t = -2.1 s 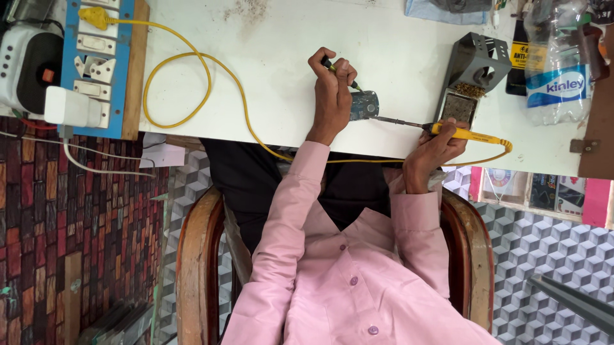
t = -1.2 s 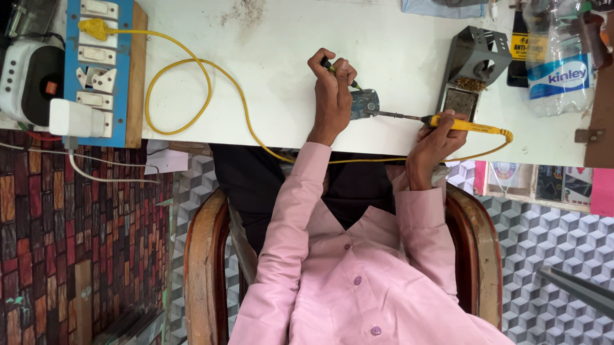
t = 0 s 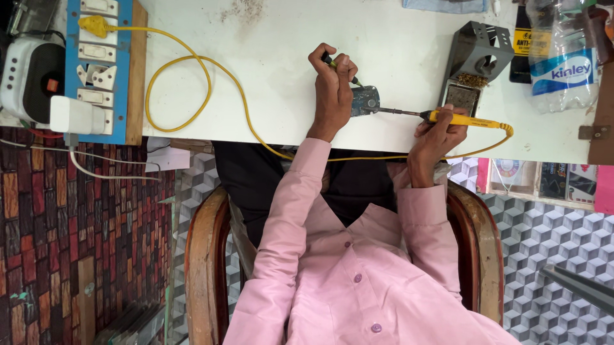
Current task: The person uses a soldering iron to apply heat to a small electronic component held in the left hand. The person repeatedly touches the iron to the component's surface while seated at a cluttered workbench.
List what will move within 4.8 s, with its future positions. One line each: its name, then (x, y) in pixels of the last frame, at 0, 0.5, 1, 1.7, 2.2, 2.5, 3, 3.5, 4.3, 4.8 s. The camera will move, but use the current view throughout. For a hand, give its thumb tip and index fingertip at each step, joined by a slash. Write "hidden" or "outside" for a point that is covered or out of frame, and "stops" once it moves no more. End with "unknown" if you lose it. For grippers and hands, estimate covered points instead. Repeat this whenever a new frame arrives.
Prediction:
small dark circuit board: (363, 101) (362, 99) (362, 99) (360, 98) (357, 100) (358, 98) (363, 96) (365, 95) (362, 88) (363, 88)
left hand: (342, 58)/(337, 53) (343, 56)/(337, 52) (344, 54)/(338, 49) (333, 59)/(326, 51) (341, 66)/(335, 54) (345, 64)/(336, 58) (350, 68)/(341, 63) (348, 68)/(340, 65) (347, 60)/(335, 57) (346, 59)/(336, 57)
right hand: (451, 105)/(440, 116) (450, 105)/(440, 117) (447, 107)/(439, 117) (449, 104)/(440, 117) (446, 106)/(435, 116) (444, 104)/(435, 117) (451, 108)/(445, 117) (451, 104)/(447, 116) (462, 105)/(458, 109) (452, 110)/(455, 109)

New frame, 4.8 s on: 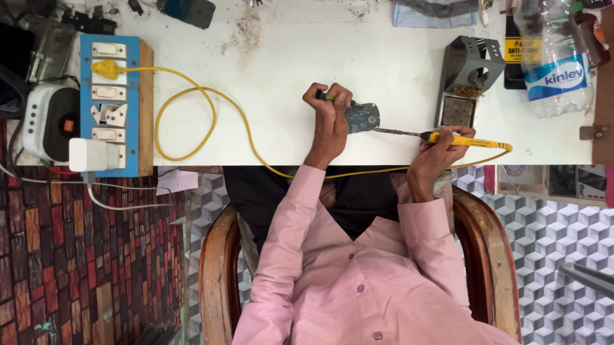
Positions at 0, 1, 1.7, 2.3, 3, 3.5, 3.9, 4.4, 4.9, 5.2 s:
left hand: (341, 92)/(332, 91) (340, 92)/(329, 91) (340, 91)/(329, 90) (338, 93)/(329, 90) (329, 88)/(319, 82) (336, 88)/(326, 82) (339, 86)/(330, 79) (337, 85)/(328, 78) stops

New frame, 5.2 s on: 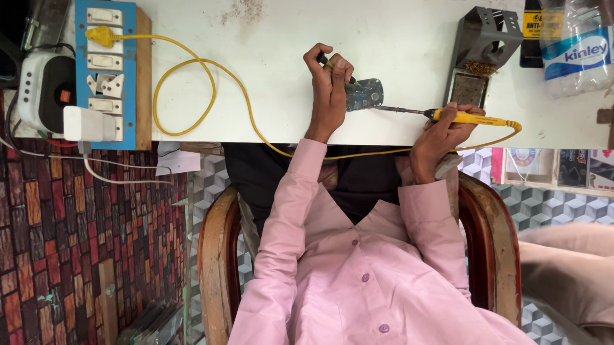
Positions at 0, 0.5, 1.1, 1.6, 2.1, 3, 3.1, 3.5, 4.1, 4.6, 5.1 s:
green and black screwdriver: (330, 64) (329, 67) (331, 68) (329, 71) (330, 72) (327, 74) stops
left hand: (340, 59)/(333, 51) (340, 61)/(333, 54) (340, 62)/(332, 58) (337, 65)/(331, 61) (339, 66)/(333, 62) (339, 69)/(330, 64) (337, 69)/(330, 64) (334, 69)/(327, 65) stops

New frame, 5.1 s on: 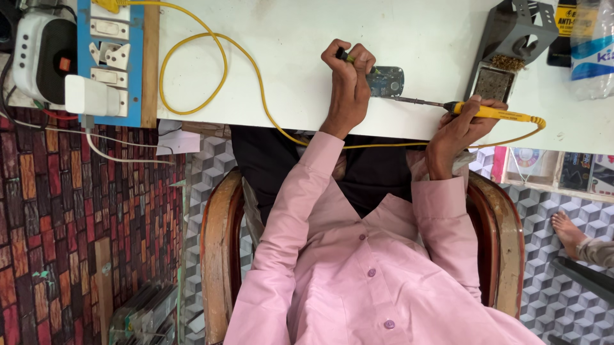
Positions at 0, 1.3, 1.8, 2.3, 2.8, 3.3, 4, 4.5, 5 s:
yellow soldering iron: (469, 109) (473, 112) (479, 108) (479, 101) (483, 99) (484, 100) (479, 101) (487, 96) (484, 93)
green and black screwdriver: (350, 58) (348, 55) (339, 65) (363, 91) (336, 77) hidden hidden hidden (340, 47)
left hand: (361, 54)/(353, 52) (358, 49)/(350, 47) (339, 51)/(329, 45) (373, 86)/(361, 80) (357, 78)/(341, 71) (370, 88)/(357, 61) (378, 108)/(360, 61) (378, 107)/(374, 63) (356, 48)/(334, 23)
right hand: (478, 96)/(480, 101) (483, 104)/(495, 101) (494, 96)/(491, 103) (492, 88)/(488, 98) (500, 87)/(488, 98) (504, 87)/(489, 99) (493, 88)/(488, 98) (504, 80)/(497, 93) (496, 78)/(493, 90)

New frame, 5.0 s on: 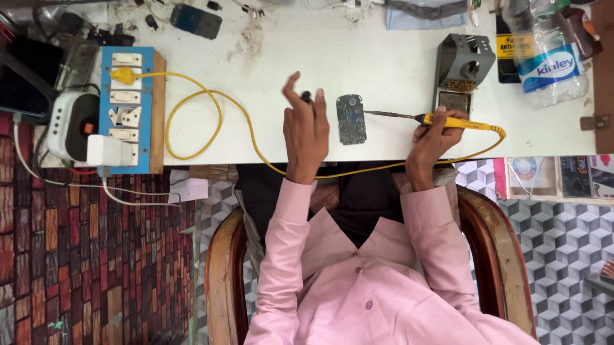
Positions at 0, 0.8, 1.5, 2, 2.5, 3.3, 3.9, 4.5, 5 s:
yellow soldering iron: (438, 120) (428, 126) (426, 119) (429, 123) (428, 123) (433, 127) (426, 125) stops
green and black screwdriver: (307, 98) (316, 112) (312, 106) (310, 117) (309, 105) (329, 101) (323, 97) (330, 99) (327, 101)
left hand: (320, 97)/(299, 81) (335, 107)/(317, 92) (322, 102)/(310, 88) (322, 114)/(310, 101) (323, 97)/(305, 83) (341, 101)/(332, 79) (334, 95)/(327, 77) (341, 98)/(333, 82) (341, 97)/(332, 91)
right hand: (444, 107)/(446, 116) (435, 113)/(439, 121) (430, 107)/(431, 115) (432, 109)/(436, 116) (430, 111)/(434, 116) (441, 116)/(442, 123) (430, 114)/(432, 120) stops

